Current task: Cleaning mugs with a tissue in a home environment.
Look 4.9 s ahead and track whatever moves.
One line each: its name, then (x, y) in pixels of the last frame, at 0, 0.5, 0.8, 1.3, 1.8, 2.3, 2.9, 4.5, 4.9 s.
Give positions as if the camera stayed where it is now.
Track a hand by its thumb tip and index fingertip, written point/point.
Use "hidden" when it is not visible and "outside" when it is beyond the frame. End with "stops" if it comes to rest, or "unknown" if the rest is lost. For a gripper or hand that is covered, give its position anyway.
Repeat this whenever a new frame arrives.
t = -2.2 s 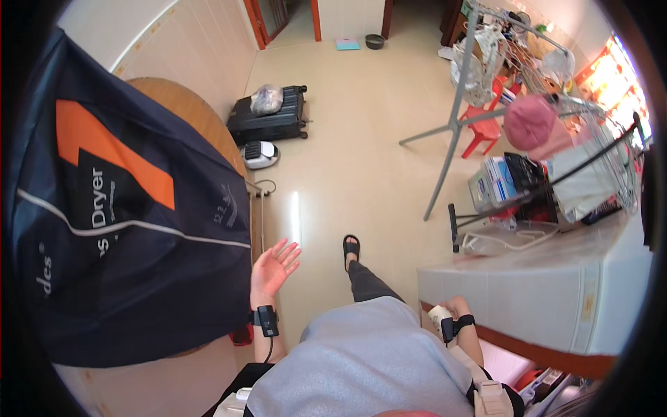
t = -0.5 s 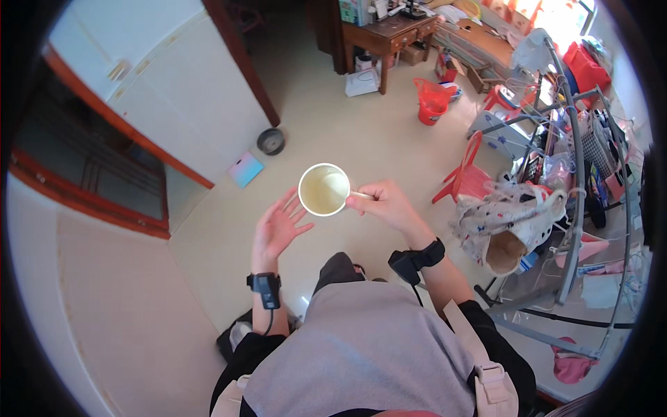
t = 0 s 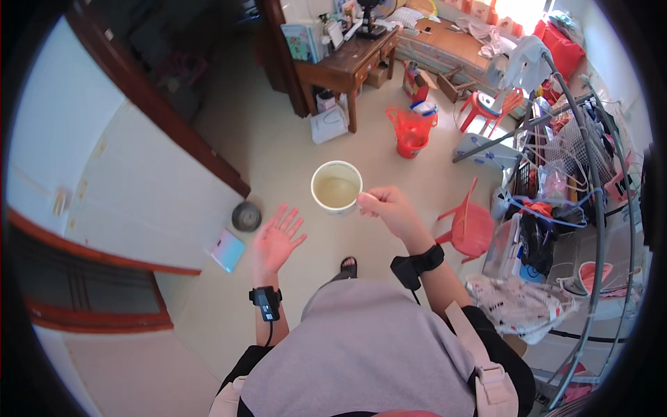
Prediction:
cream cartoon mug: (337, 188) (350, 93) (364, 63) (407, 37) (407, 35) (417, 29) (439, 21) outside outside
left hand: (269, 221)/(287, 206) (350, 93)/(364, 93) (348, 53)/(374, 59) (386, 34)/(398, 41) (396, 32)/(406, 37) (408, 29)/(419, 34) (426, 20)/(435, 23) outside outside
right hand: (359, 197)/(365, 214) (371, 87)/(370, 102) (379, 61)/(380, 73) (415, 40)/(415, 48) (414, 32)/(412, 39) (428, 25)/(428, 32) (450, 19)/(447, 23) outside outside

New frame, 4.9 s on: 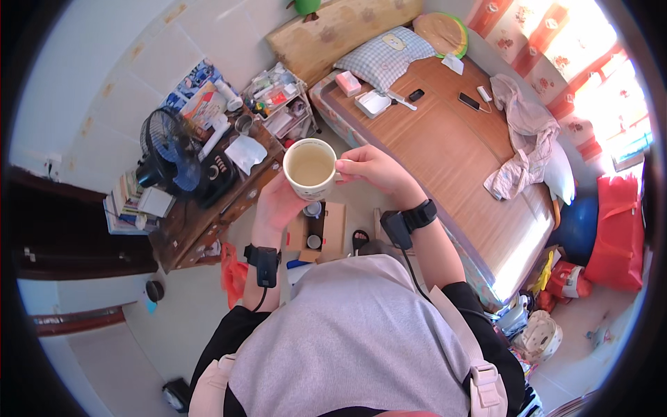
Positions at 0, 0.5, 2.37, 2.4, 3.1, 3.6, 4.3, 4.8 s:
cream cartoon mug: (311, 168) (286, 167) (299, 278) (300, 280) (315, 244) (300, 258) (339, 254) (333, 254)
white tissue: (246, 153) (246, 153) (256, 144) (257, 142) (336, 236) (296, 216) (359, 231) (342, 223)
left hand: (284, 169)/(304, 158) (266, 177)/(279, 164) (301, 299)/(288, 282) (303, 301)/(288, 284) (315, 260)/(304, 241) (301, 279)/(285, 259) (338, 273)/(324, 252) (333, 274)/(322, 256)
right hand: (336, 164)/(336, 177) (305, 156)/(309, 166) (261, 137)/(255, 131) (263, 135)/(257, 128) (325, 235)/(323, 240) (296, 213)/(293, 222) (354, 238)/(343, 239) (341, 219)/(336, 220)

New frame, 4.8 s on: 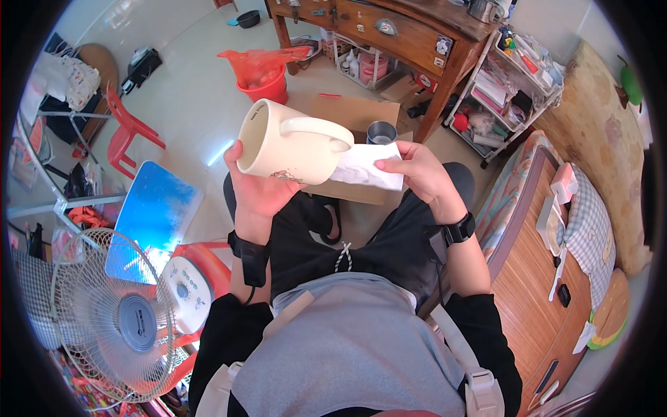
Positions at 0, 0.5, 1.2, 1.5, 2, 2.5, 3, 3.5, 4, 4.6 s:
cream cartoon mug: (290, 144) (288, 126) (326, 118) (312, 115) (321, 122) (311, 112) (321, 107) (328, 101) (340, 109) (333, 112)
white tissue: (368, 166) (359, 139) (372, 122) (353, 111) (357, 111) (361, 116) (362, 125) (365, 116) (374, 106) (384, 94)
left hand: (235, 142)/(283, 119) (236, 122)/(281, 104) (298, 97)/(341, 104) (278, 102)/(318, 97) (300, 115)/(320, 110) (280, 106)/(308, 101) (296, 103)/(320, 97) (307, 102)/(323, 95) (354, 136)/(336, 97) (341, 134)/(323, 89)
right hand: (378, 163)/(374, 156) (377, 115)/(373, 133) (374, 100)/(363, 102) (376, 91)/(350, 108) (361, 116)/(351, 114) (372, 122)/(363, 118) (363, 114)/(358, 103) (370, 109)/(357, 103) (366, 113)/(352, 111) (391, 92)/(391, 86)

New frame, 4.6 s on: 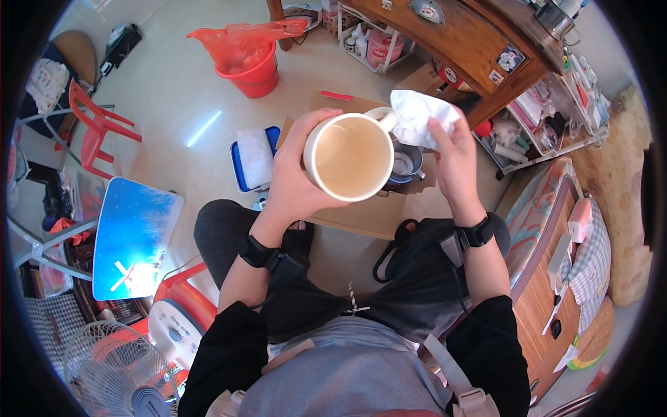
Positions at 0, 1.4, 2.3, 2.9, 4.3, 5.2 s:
cream cartoon mug: (349, 155) (348, 149) (369, 179) (362, 165) (372, 179) (366, 168)
white tissue: (421, 117) (393, 146) hidden hidden hidden (380, 192)
left hand: (359, 190)/(334, 114) (364, 184)/(339, 124) (364, 202)/(370, 151) (361, 187)/(360, 137) (366, 192)/(375, 153) (362, 181)/(367, 144)
right hand: (433, 118)/(432, 105) (397, 171)/(386, 147) (368, 234)/(361, 198) (366, 211)/(364, 191) (372, 195)/(357, 168) (380, 179)/(356, 159)

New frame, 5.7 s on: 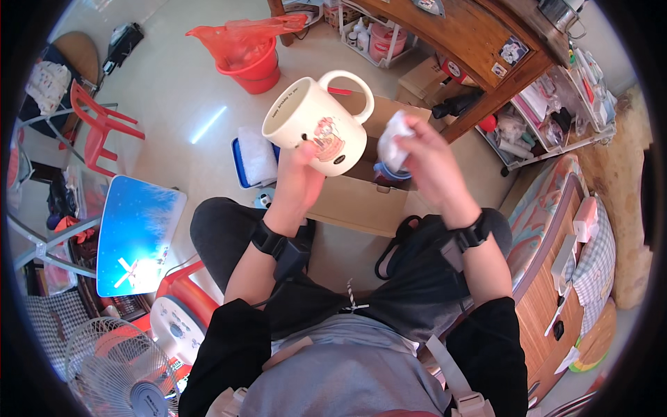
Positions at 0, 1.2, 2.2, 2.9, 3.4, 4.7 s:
cream cartoon mug: (317, 125) (308, 125) (295, 117) (316, 133) (320, 134) (312, 140)
white tissue: (394, 141) (331, 221) (327, 202) (378, 130) (388, 134) (352, 177)
left hand: (317, 147)/(319, 111) (298, 142)/(302, 108) (252, 112)/(292, 96) (278, 123)/(316, 108) (277, 128)/(320, 113) (256, 140)/(318, 111)
right hand: (398, 136)/(395, 120) (335, 214)/(319, 212) (355, 208)/(326, 199) (373, 158)/(368, 139) (389, 142)/(393, 134) (350, 184)/(347, 187)

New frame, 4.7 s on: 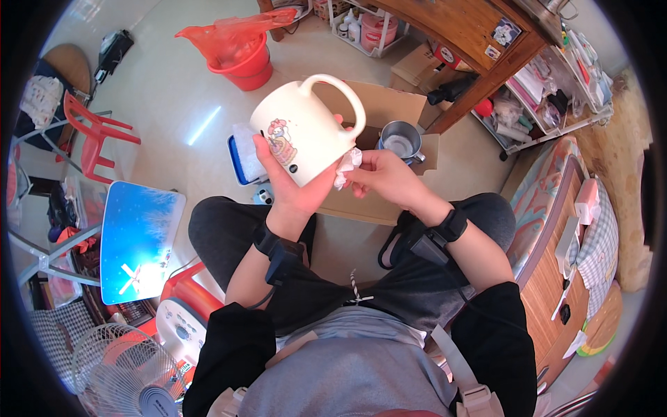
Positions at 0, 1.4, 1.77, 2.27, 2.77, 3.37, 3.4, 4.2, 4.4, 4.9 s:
cream cartoon mug: (303, 131) (323, 142) (331, 159) (342, 162) (338, 155) (343, 152) (344, 152) (315, 136) (317, 138) (333, 154)
white tissue: (347, 167) (392, 165) (406, 123) (394, 133) (391, 108) (383, 145) (382, 142) (362, 134) (362, 140) (389, 135)
left hand: (246, 135)/(307, 101) (274, 124)/(320, 113) (296, 138)/(336, 130) (334, 148)/(347, 138) (336, 138)/(346, 132) (338, 135)/(344, 126) (339, 136)/(344, 127) (256, 121)/(317, 103) (263, 123)/(318, 109) (292, 129)/(343, 122)
right hand: (345, 173)/(342, 177) (387, 171)/(369, 143) (412, 119)/(392, 110) (389, 144)/(383, 130) (390, 136)/(387, 111) (368, 160)/(371, 140) (374, 150)/(377, 130) (374, 139)/(370, 136) (370, 149)/(368, 141) (392, 121)/(383, 128)

